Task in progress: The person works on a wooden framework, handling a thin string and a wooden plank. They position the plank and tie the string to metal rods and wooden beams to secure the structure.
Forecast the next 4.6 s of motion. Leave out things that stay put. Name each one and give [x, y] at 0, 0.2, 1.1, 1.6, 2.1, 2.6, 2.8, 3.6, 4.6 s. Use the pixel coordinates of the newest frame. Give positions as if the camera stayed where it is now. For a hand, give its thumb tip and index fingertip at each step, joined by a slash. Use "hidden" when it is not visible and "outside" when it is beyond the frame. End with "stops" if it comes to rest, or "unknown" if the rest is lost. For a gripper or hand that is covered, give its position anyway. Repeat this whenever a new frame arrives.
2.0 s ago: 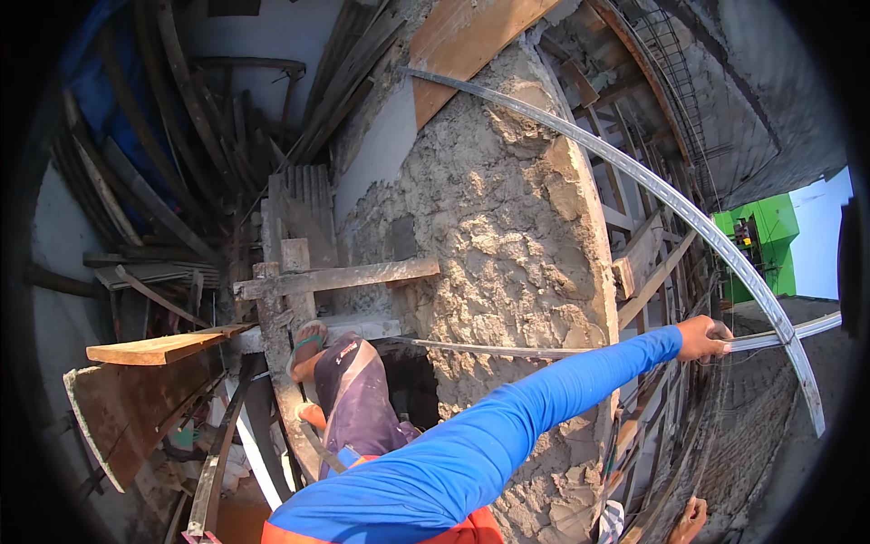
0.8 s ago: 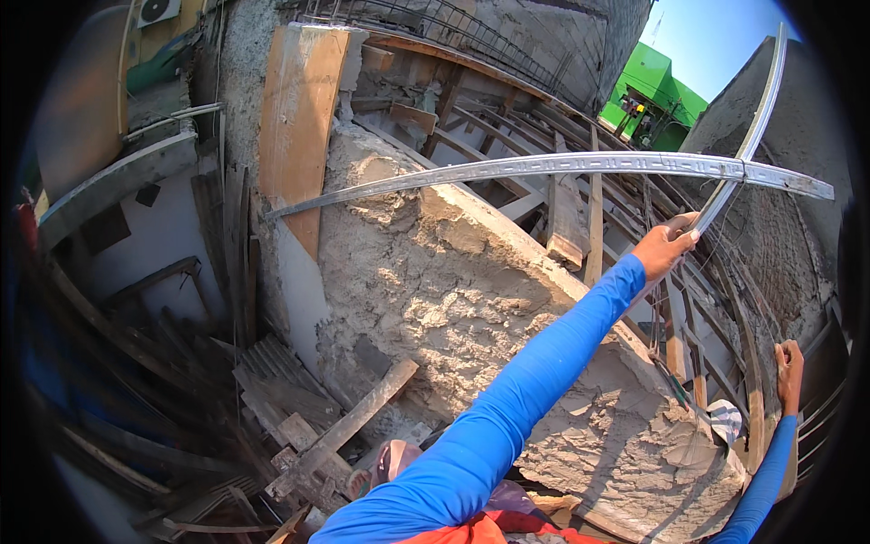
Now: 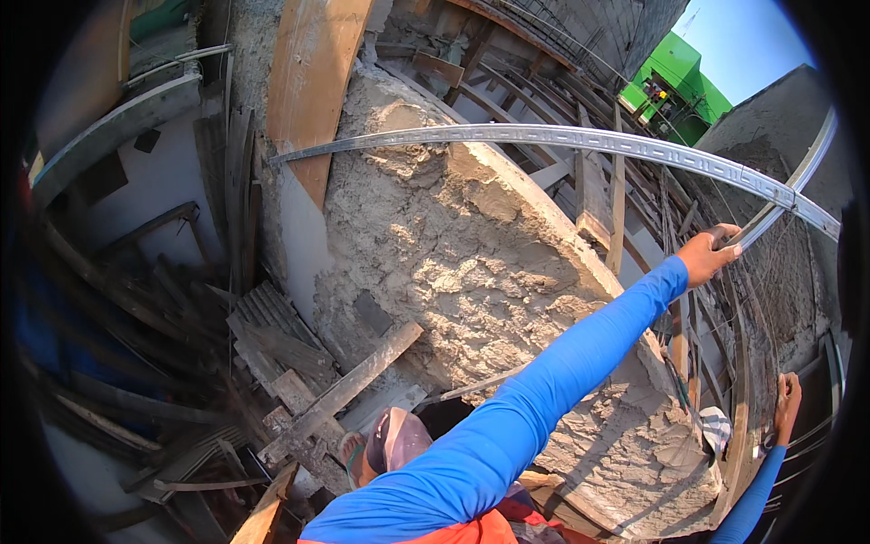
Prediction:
pink conical plumb bob: hidden hidden hidden hidden hidden hidden hidden [782, 459] [756, 311]
thin white string: hidden hidden hidden [755, 275] [639, 119] [603, 85] [561, 53] [720, 81] [674, 77]
left hand: [740, 249]/[738, 231] [738, 247]/[738, 225] [737, 250]/[736, 233] [725, 240]/[722, 222] [731, 247]/[729, 227] [738, 252]/[737, 234] [739, 249]/[738, 230] [729, 280]/[737, 251] [717, 203]/[708, 209]
right hand: [784, 374]/[785, 384] [785, 375]/[787, 385] [789, 388]/[791, 396] [795, 391]/[797, 393] [796, 390]/[798, 392] [798, 402]/[799, 410] [795, 417]/[794, 427] [778, 467]/[767, 468] [760, 296]/[750, 303]

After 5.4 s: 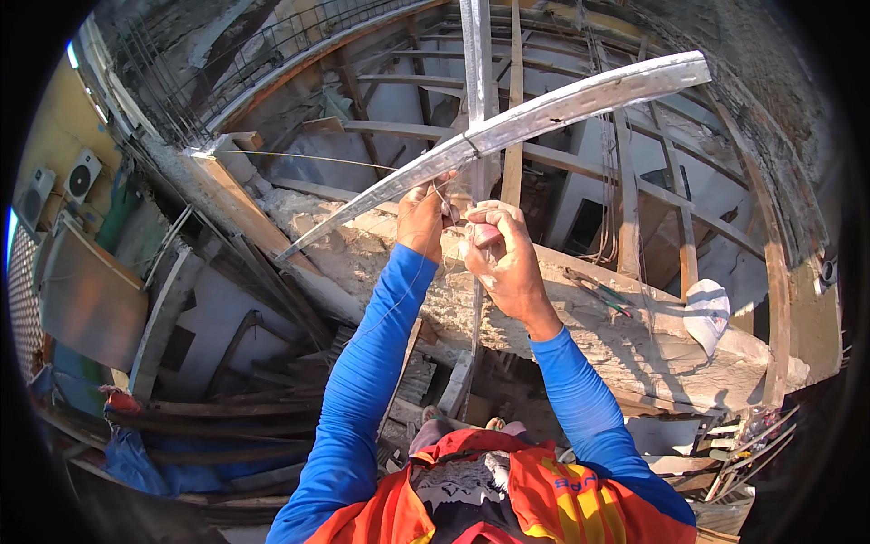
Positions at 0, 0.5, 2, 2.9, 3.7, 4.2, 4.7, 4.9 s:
pink conical plumb bob: [485, 235] hidden [448, 204] hidden hidden hidden [570, 136] [602, 179]
thin white string: [319, 159] [329, 157] [318, 154] [305, 160] [309, 157] [308, 156] [340, 161] [344, 163]
left hand: [440, 178]/[454, 174] [435, 181]/[447, 175] [430, 177]/[444, 173] [440, 173]/[441, 176] [452, 160]/[447, 169] [464, 189]/[448, 176] [486, 199]/[470, 186] [489, 201]/[470, 188]
right hand: [458, 249]/[476, 220] [458, 223]/[450, 201] [453, 174]/[443, 177] [464, 139]/[457, 145] [472, 149]/[466, 149] [488, 136]/[482, 134] [580, 144]/[571, 141] [606, 190]/[598, 183]

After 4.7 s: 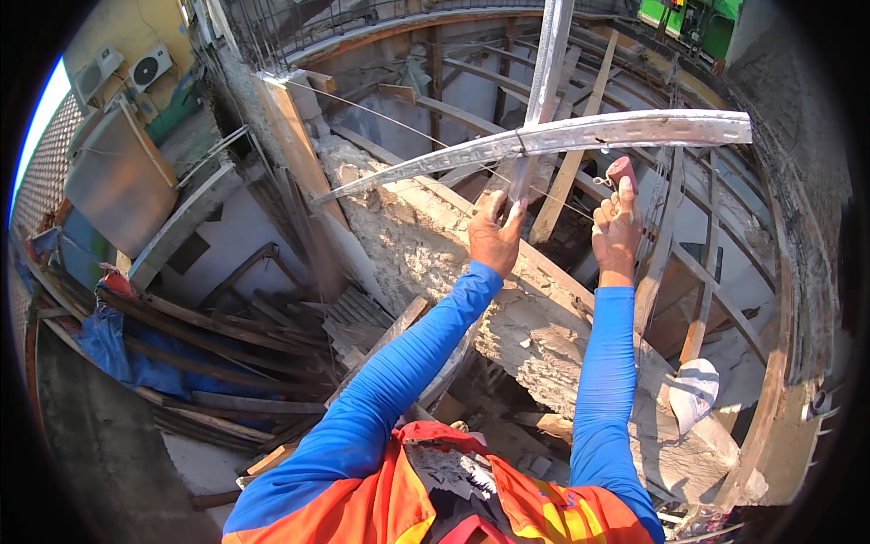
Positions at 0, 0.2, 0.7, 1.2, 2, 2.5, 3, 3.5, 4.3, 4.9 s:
pink conical plumb bob: [620, 173] [636, 221] [493, 260] [426, 294] [410, 94] [595, 79] [596, 119] [581, 141] [557, 175] hidden
thin white string: [401, 125] [407, 127] [411, 124] [415, 122] [416, 116] [411, 117] [405, 116] [405, 116] [377, 110] [366, 105]
left hand: [523, 205]/[513, 188] [525, 207]/[512, 190] [515, 297]/[522, 270] [434, 233]/[456, 239] [419, 163]/[439, 171] [474, 87]/[488, 101] [491, 85]/[508, 101] [492, 83]/[508, 103] [510, 88]/[520, 111] [513, 94]/[521, 114]
right hand: [627, 183]/[620, 178] [636, 233]/[631, 224] [477, 281]/[503, 243] [407, 320]/[426, 272] [412, 122]/[423, 67] [600, 96]/[596, 62] [595, 125]/[600, 123] [590, 148]/[598, 167] [540, 171]/[576, 171] [607, 123]/[607, 115]

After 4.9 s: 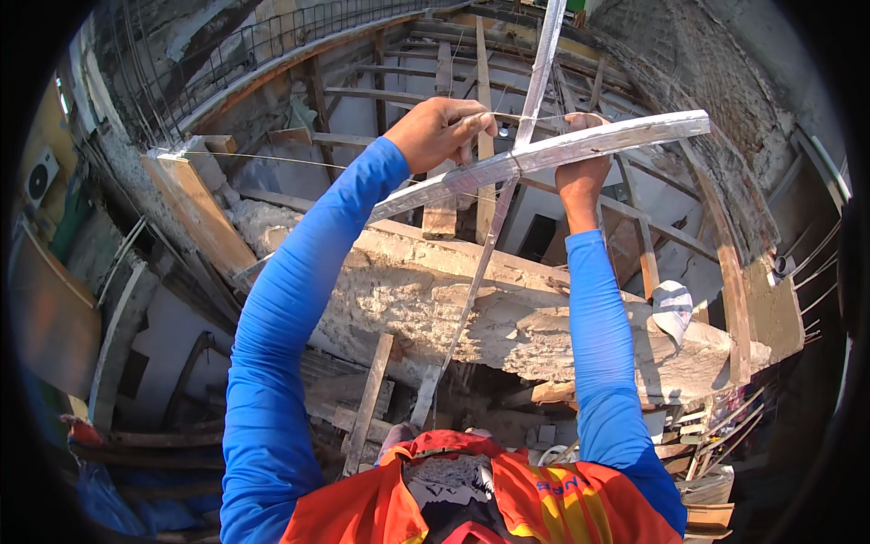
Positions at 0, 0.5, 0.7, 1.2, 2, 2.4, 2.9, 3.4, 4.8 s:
thin white string: [279, 159] [284, 162] [279, 164] [289, 165] [401, 180] stops
left hand: [488, 118]/[492, 135] [514, 141]/[509, 138] [514, 145]/[514, 138] [494, 159]/[494, 149] [360, 190]/[367, 165] [367, 281]/[365, 272] [524, 279]/[521, 269] [525, 291]/[529, 276] [524, 292]/[528, 277]
right hand: [567, 126]/[566, 120] [572, 168]/[567, 175] [568, 176]/[562, 183] [514, 236]/[510, 234] [531, 267]/[535, 250] [597, 313]/[602, 304] [567, 297]/[573, 284] stops

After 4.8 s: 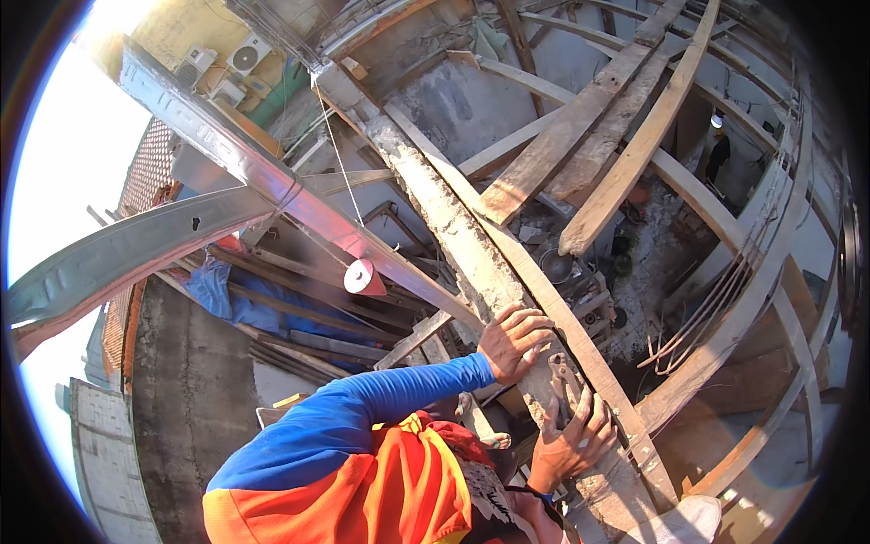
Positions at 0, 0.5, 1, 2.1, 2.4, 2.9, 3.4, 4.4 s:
right hand: [564, 399]/[593, 391] [559, 400]/[591, 390] [560, 400]/[592, 390] [561, 400]/[593, 390] [560, 401]/[594, 389] [560, 402]/[595, 391] [560, 402]/[595, 391] [541, 394]/[586, 385]

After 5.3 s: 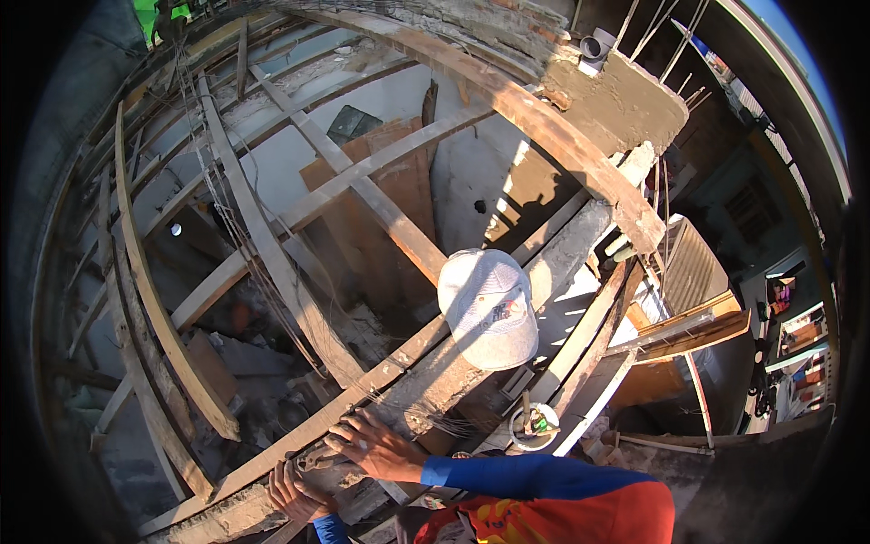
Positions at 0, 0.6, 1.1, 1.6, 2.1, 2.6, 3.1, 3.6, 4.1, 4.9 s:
metal pincer pliers: [321, 461] [321, 461] [367, 462] [361, 522] outside outside outside outside [272, 532] [279, 541]
thin piece of tie wire: hidden hidden hidden hidden hidden [387, 375] [357, 319] [568, 383] [666, 394] [725, 326]
left hand: [299, 479]/[288, 464] [297, 466]/[283, 450] [301, 472]/[286, 457] [361, 513]/[378, 507] outside/[365, 543] outside outside [332, 543]/[331, 541] [280, 520]/[271, 519] [285, 531]/[285, 525]
right hand: [344, 465]/[333, 439] [337, 454]/[330, 431] [382, 481]/[386, 475] [406, 540]/[386, 527] [448, 488]/[441, 469] [394, 380]/[398, 352] [396, 346]/[395, 337] [558, 410]/[534, 386] [632, 447]/[622, 416] [699, 380]/[685, 362]

